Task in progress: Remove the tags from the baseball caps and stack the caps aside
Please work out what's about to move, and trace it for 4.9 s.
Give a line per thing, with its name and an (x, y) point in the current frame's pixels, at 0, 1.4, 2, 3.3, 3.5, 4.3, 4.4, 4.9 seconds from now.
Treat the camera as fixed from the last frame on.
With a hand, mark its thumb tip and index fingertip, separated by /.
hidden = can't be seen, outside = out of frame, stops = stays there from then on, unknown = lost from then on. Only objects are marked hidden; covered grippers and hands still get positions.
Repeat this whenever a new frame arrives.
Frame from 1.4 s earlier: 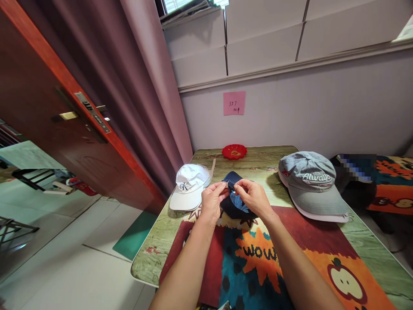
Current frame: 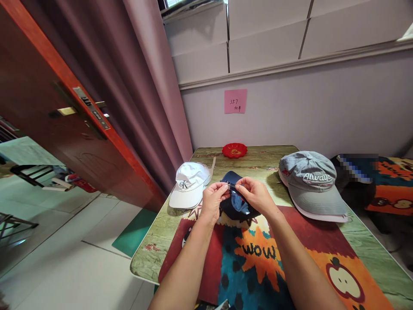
left hand: (230, 184)/(227, 186) (226, 185)/(223, 183) (229, 190)/(227, 193) (231, 195)/(231, 196) (232, 197)/(232, 197) (233, 197)/(235, 192) stops
right hand: (236, 186)/(237, 189) (231, 192)/(229, 190) (241, 194)/(241, 197) (238, 193)/(237, 198) (239, 193)/(238, 198) (233, 193)/(237, 197) stops

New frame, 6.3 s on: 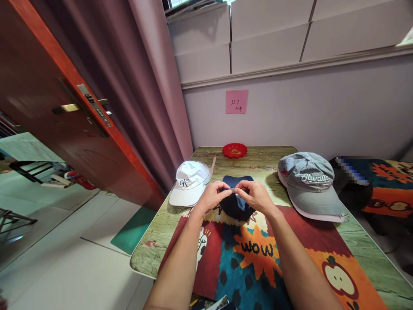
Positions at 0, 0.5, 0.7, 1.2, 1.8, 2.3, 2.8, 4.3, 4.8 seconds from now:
navy blue baseball cap: (237, 198) (238, 195) (237, 189) (238, 195) (225, 186) (253, 169) (304, 171) (306, 181) (306, 181)
left hand: (232, 191)/(232, 191) (224, 174)/(223, 177) (217, 163)/(219, 166) (202, 175)/(220, 174) (196, 169)/(208, 166) (219, 177)/(233, 184) (241, 214)/(240, 220) (240, 218)/(241, 224) (205, 185)/(204, 185)
right hand: (235, 189)/(237, 194) (251, 182)/(253, 188) (257, 184)/(257, 188) (255, 174)/(253, 173) (249, 176)/(247, 176) (273, 182)/(274, 176) (321, 187)/(326, 184) unknown

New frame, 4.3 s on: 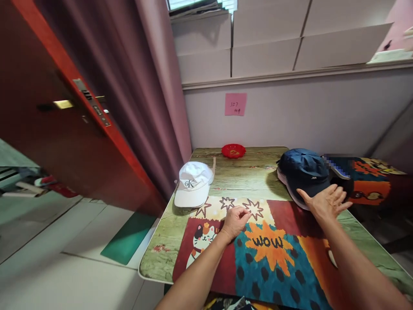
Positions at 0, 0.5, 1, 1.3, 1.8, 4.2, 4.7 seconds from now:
white CK baseball cap: (193, 183) (193, 183) (194, 184) (194, 185) (192, 177) (241, 186) (250, 179)
left hand: (249, 214)/(250, 219) (212, 185)/(211, 184) (186, 173)/(185, 175) (185, 173)/(185, 174) (185, 161)/(185, 161) (215, 169)/(219, 168) (229, 168)/(229, 170)

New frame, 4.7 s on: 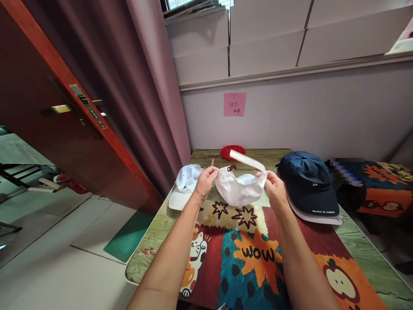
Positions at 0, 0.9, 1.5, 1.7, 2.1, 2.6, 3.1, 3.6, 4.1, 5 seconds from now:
white CK baseball cap: (241, 185) (238, 198) (243, 197) (237, 197) (231, 199) (235, 197) stops
left hand: (219, 173)/(220, 175) (229, 189)/(231, 186) (232, 191)/(235, 190) (224, 189)/(227, 186) (223, 188)/(220, 187) (226, 188)/(224, 186) (227, 187)/(225, 186) (229, 188)/(226, 187) (231, 189)/(227, 188) (232, 190)/(229, 190)
right hand: (259, 179)/(259, 178) (251, 210)/(251, 204) (258, 192)/(259, 198) (254, 181)/(254, 187) (233, 186)/(235, 193) (236, 184)/(240, 192) (236, 186)/(237, 191) (234, 189)/(236, 194) (235, 189)/(238, 194) (242, 186)/(241, 194)

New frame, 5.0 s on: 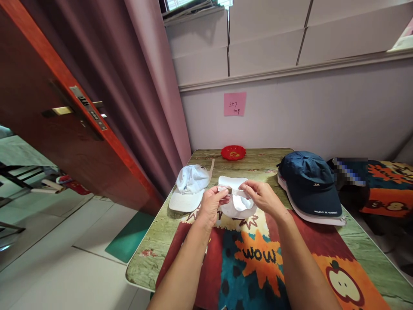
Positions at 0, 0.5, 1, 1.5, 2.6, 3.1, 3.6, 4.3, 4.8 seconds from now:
left hand: (232, 191)/(229, 191) (232, 190)/(229, 191) (232, 189)/(230, 188) (237, 190)/(237, 190) (235, 190)/(230, 193) (230, 191)/(227, 192) (231, 195)/(227, 184) (226, 198)/(229, 193) (216, 195)/(219, 193)
right hand: (242, 187)/(241, 195) (240, 193)/(239, 197) (234, 193)/(239, 199) (236, 191)/(240, 199) (239, 191)/(241, 196) (245, 191)/(246, 197) (237, 193)/(238, 198) (247, 204)/(244, 194) (257, 199)/(251, 196)

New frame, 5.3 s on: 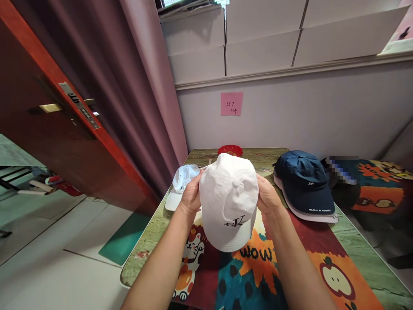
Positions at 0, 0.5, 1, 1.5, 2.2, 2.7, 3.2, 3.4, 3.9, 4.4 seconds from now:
white CK baseball cap: (229, 201) (228, 206) (232, 202) (233, 193) (258, 162) (304, 169) (304, 170) (304, 171) (304, 174) (304, 176)
left hand: (205, 171)/(215, 172) (201, 180)/(216, 171) (197, 180)/(219, 175) (209, 174)/(222, 168) (228, 196)/(234, 199) (235, 222)/(239, 225) (235, 223)/(239, 226) (235, 223)/(239, 226) (235, 224)/(239, 227) (235, 227)/(240, 230)
right hand: (248, 176)/(239, 175) (254, 180)/(233, 181) (259, 175)/(235, 173) (269, 170)/(242, 167) (274, 176)/(275, 168) (318, 183)/(319, 179) unknown

